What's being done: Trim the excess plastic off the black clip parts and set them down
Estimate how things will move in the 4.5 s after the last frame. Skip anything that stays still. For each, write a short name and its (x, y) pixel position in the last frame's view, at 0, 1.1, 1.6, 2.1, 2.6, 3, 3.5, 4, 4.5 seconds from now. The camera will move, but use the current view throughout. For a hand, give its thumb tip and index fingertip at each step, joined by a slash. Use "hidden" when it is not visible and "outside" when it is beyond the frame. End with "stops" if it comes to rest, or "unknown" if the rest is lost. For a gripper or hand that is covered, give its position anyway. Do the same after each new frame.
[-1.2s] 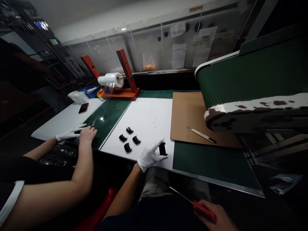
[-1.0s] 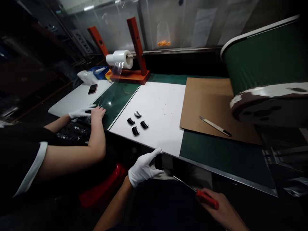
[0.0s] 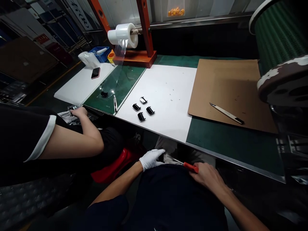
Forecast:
black plastic clip: (161, 158) (179, 157) (180, 152) (175, 144) (188, 143) (206, 149) (205, 150) (194, 145) (206, 152)
red-handled scraper tool: (186, 165) (216, 178) (217, 177) (240, 182) (263, 186) (261, 182) (268, 180) stops
slim white utility knife: (227, 114) (227, 114) (227, 114) (227, 114) (227, 114) (227, 114) (227, 114) (219, 108) (239, 155)
left hand: (164, 161)/(165, 152) (185, 177)/(182, 136) (186, 166)/(181, 132) (179, 152)/(180, 126) (167, 127)/(170, 121) (210, 159)/(211, 130) (211, 161)/(210, 129) (198, 154)/(197, 127) (221, 172)/(209, 124)
right hand: (191, 172)/(194, 175) (212, 182)/(208, 177) (211, 181)/(209, 179) unknown

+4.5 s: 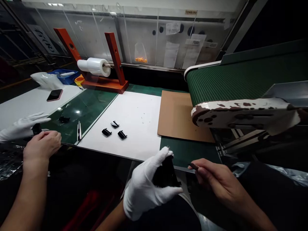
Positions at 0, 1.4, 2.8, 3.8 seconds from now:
black plastic clip: (166, 173) (175, 181) (148, 167) (137, 187)
red-handled scraper tool: (217, 185) (217, 185) (217, 185) (177, 206)
slim white utility knife: (193, 169) (188, 187) (179, 135) (179, 135)
left hand: (179, 189)/(165, 149) (188, 200)/(177, 156) (153, 171)/(147, 149) (141, 191)/(138, 176)
right hand: (199, 168)/(189, 170) (181, 218)/(193, 197) (181, 157)/(179, 161) (188, 217)/(189, 220)

